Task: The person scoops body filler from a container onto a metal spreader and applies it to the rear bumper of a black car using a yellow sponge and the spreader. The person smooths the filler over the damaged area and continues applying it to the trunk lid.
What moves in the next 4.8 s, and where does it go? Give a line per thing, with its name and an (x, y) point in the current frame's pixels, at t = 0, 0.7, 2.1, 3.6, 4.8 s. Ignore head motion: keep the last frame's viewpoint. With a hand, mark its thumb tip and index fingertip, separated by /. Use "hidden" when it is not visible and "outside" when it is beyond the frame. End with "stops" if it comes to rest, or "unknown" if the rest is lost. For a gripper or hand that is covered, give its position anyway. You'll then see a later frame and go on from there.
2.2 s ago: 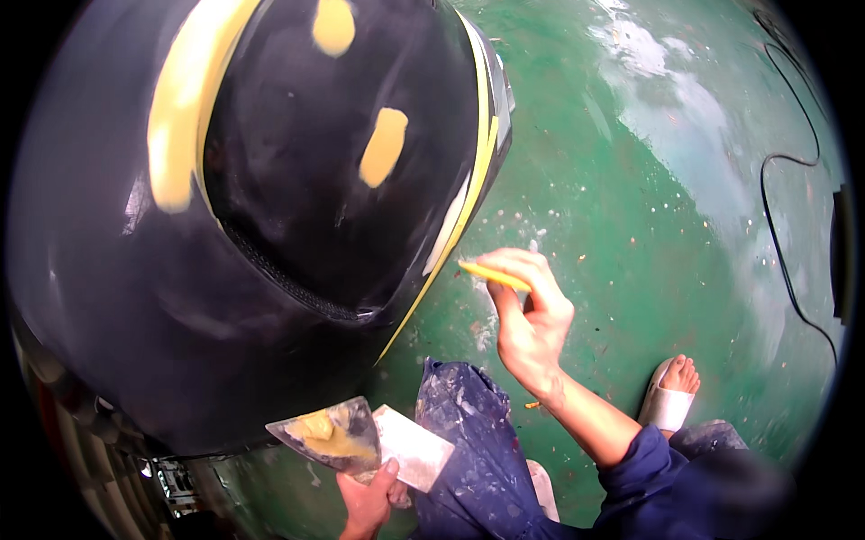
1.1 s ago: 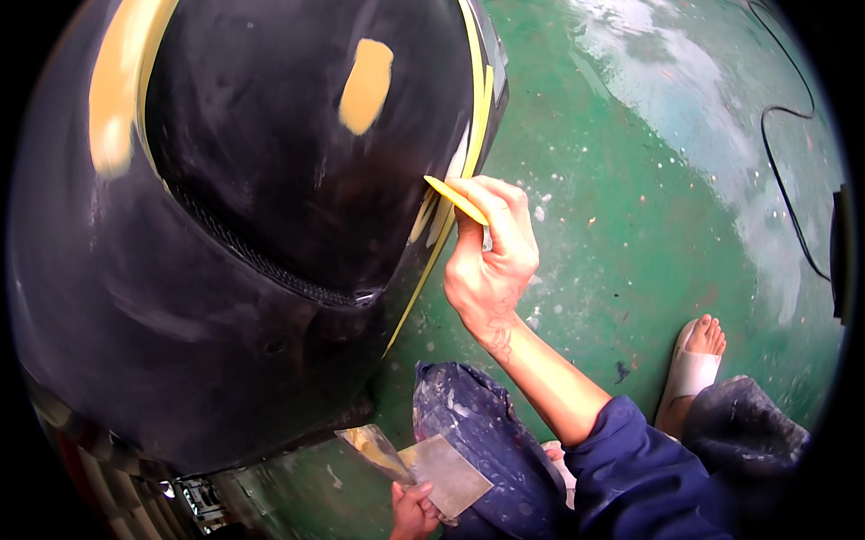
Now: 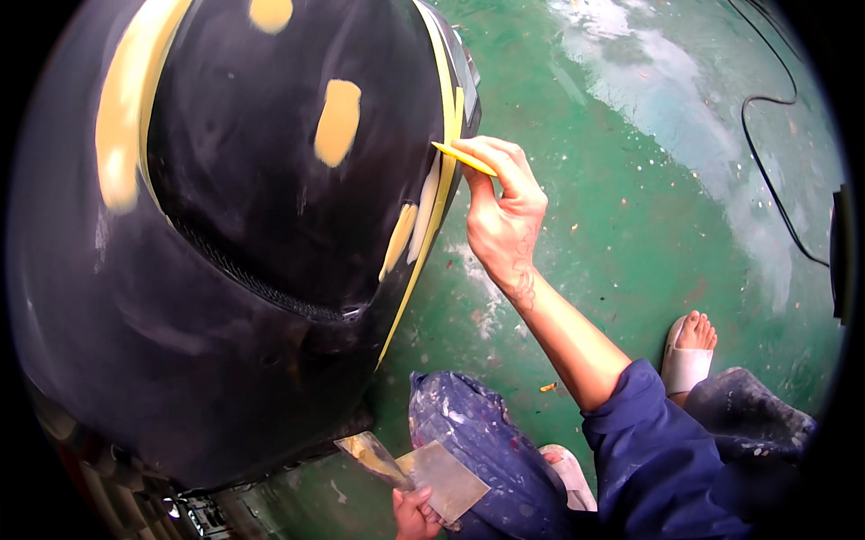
yellow rubber spreader: (465, 158) (450, 156) (451, 183) (470, 180) (427, 288)
right hand: (472, 164)/(462, 142) (467, 160)/(452, 140) (471, 187)/(454, 165) (477, 182)/(467, 161) (448, 294)/(428, 271)

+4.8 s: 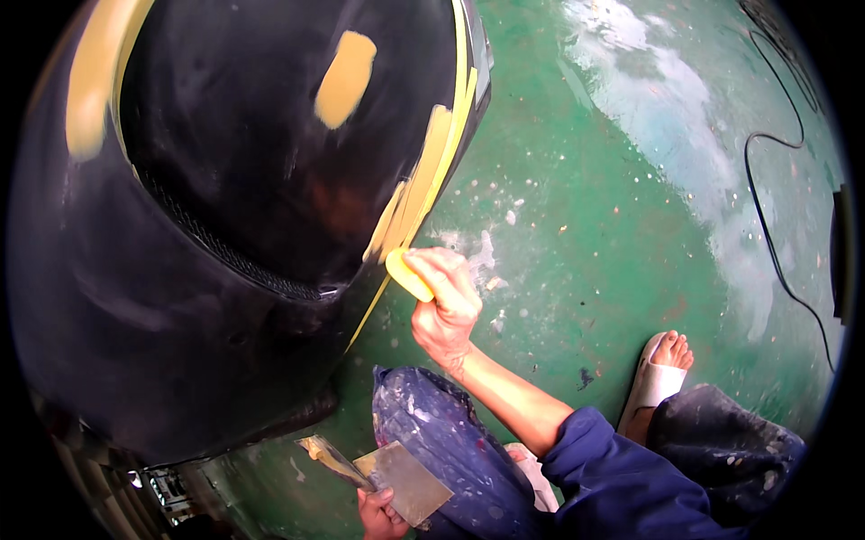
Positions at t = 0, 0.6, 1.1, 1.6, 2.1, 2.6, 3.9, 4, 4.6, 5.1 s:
yellow rubber spreader: (408, 274) (458, 130) (399, 298) (491, 171) (497, 138) (474, 126) (444, 240) (463, 227) (465, 154) (434, 341)
triangular putty knife with filler: (337, 462) (336, 458) (336, 453) (331, 453) (332, 453) (332, 455) (333, 452) (332, 451) (337, 450) (353, 449)
rectangular metal spreader: (404, 482) (402, 482) (405, 478) (403, 480) (404, 480) (402, 481) (402, 478) (402, 479) (405, 477) (427, 469)
left hand: (382, 502)/(376, 516) (381, 500)/(374, 514) (384, 496)/(375, 506) (381, 496)/(373, 507) (383, 497)/(376, 509) (377, 496)/(375, 507) (377, 495)/(373, 509) (378, 496)/(374, 509) (384, 489)/(384, 493) (406, 481)/(404, 487)
right hand: (429, 283)/(412, 257) (472, 140)/(461, 112) (419, 301)/(401, 281) (495, 174)/(491, 153) (499, 148)/(494, 122) (486, 131)/(477, 121) (455, 254)/(436, 240) (468, 241)/(451, 222) (472, 170)/(461, 147) (425, 356)/(419, 338)

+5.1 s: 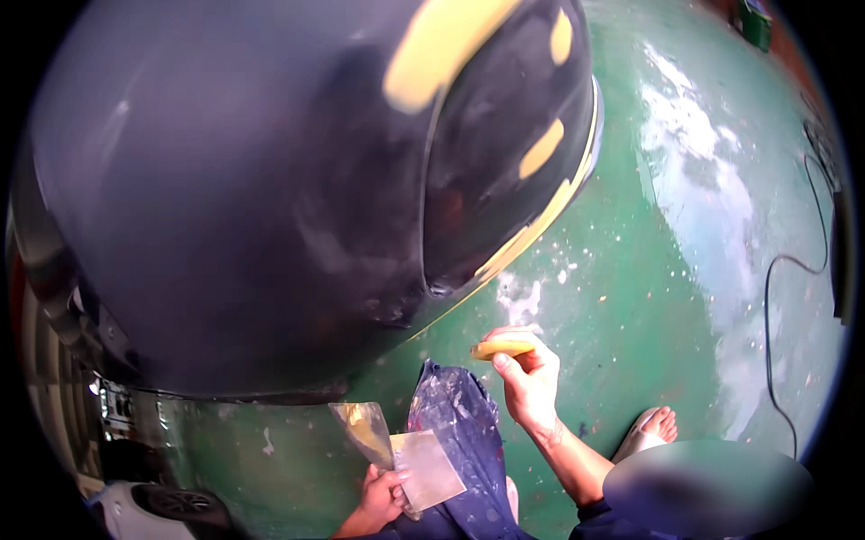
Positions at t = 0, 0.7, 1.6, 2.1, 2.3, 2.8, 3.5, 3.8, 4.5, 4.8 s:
yellow rubber spreader: (501, 348) (459, 373) (491, 200) (453, 320) (522, 293) (469, 297) (441, 332) (616, 129) (521, 200) (634, 261)
triangular putty knife with filler: (365, 432) (380, 438) (380, 438) (391, 437) (389, 437) (385, 429) (376, 428) (369, 427) (364, 416) (403, 423)
rectangular metal spreader: (427, 468) (435, 476) (437, 477) (447, 475) (445, 474) (446, 473) (436, 477) (433, 475) (450, 470) (458, 467)
left hand: (404, 475)/(400, 480) (414, 489)/(406, 486) (416, 488)/(405, 501) (425, 481)/(419, 485) (424, 480)/(420, 482) (417, 483)/(411, 492) (412, 485)/(401, 499) (407, 485)/(396, 491) (406, 490)/(390, 500) (427, 482)/(417, 486)
right hand: (490, 358)/(489, 343) (486, 372)/(480, 363) (519, 205)/(478, 160) (482, 314)/(452, 292) (517, 289)/(494, 253) (497, 287)/(468, 248) (475, 322)/(454, 301) (606, 144)/(605, 107) (551, 212)/(533, 169) (630, 261)/(637, 241)

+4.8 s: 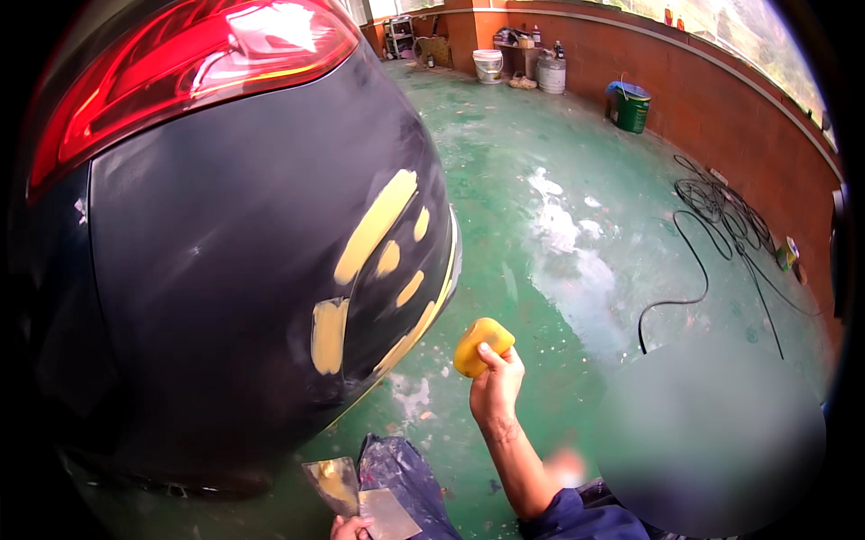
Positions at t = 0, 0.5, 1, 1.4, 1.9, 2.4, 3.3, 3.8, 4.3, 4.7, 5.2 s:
yellow rubber spreader: (482, 346) (470, 376) (579, 509) (733, 487) hidden (830, 182) outside outside outside outside outside
triangular putty knife with filler: (334, 485) (392, 513) outside hidden hidden hidden outside outside outside outside (362, 4)
rectangular metal spreader: (387, 514) (438, 532) hidden hidden hidden hidden outside outside outside outside outside
left hand: (365, 530)/(358, 535) outside unknown
right hand: (479, 346)/(483, 332) (469, 376)/(471, 364) (575, 508)/(569, 500) (729, 494)/(722, 483) unknown

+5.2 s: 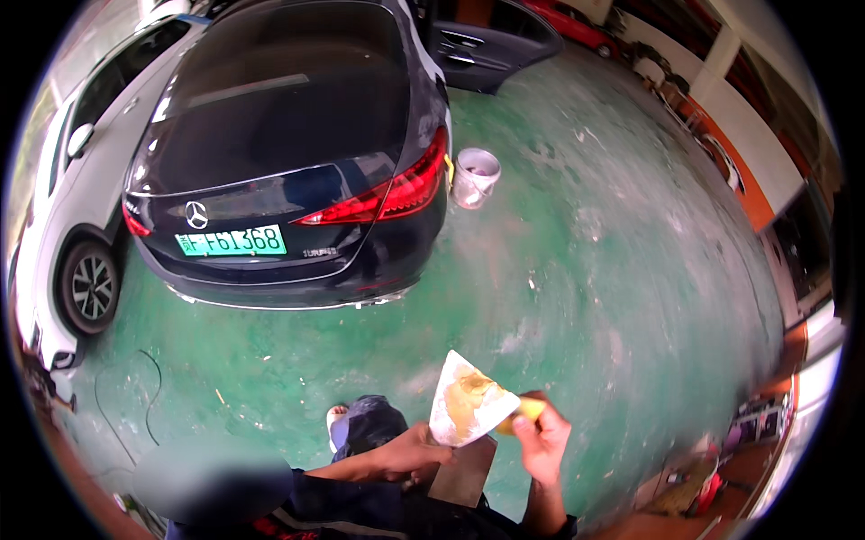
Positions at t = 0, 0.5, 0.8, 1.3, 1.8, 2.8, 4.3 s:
yellow rubber spreader: (524, 412) (611, 300) (619, 224) (587, 182) hidden hidden hidden
triangular putty knife with filler: (468, 401) (564, 323) (591, 249) (578, 172) (541, 138) (478, 89) (444, 58)
rectangular metal spreader: (462, 472) (570, 383) (595, 292) (594, 200) (573, 157) (505, 92) (454, 41)
left hand: (452, 456)/(456, 455) (567, 370)/(566, 364) (590, 281)/(587, 283) (586, 193)/(585, 198) (564, 155)/(565, 158) (499, 92)/(496, 93) (463, 53)/(460, 57)
right hand: (515, 416)/(511, 407) (611, 302)/(603, 295) (621, 220)/(610, 219) (586, 184)/(581, 187) (557, 188)/(555, 195) (521, 137)/(521, 146) (460, 43)/(458, 40)

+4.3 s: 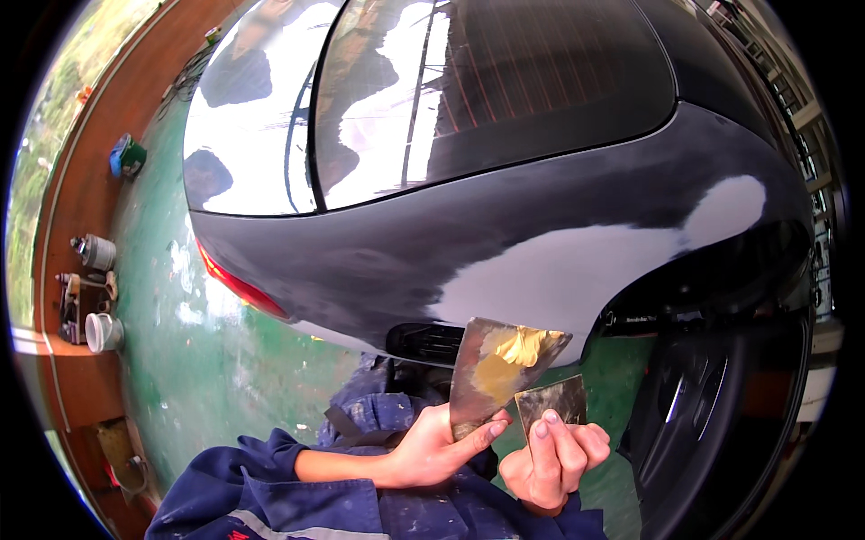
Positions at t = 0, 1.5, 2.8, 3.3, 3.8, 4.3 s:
triangular putty knife with filler: (500, 364) (375, 326) hidden hidden (309, 325) (312, 326)
rectangular metal spreader: (551, 408) (513, 382) (486, 265) (486, 263) (486, 258) (487, 254)
left hand: (500, 431)/(506, 420) (410, 386)/(419, 381) unknown
right hand: (540, 431)/(535, 424) (531, 392)/(539, 368) (465, 296)/(448, 262) (466, 294)/(446, 258) stops

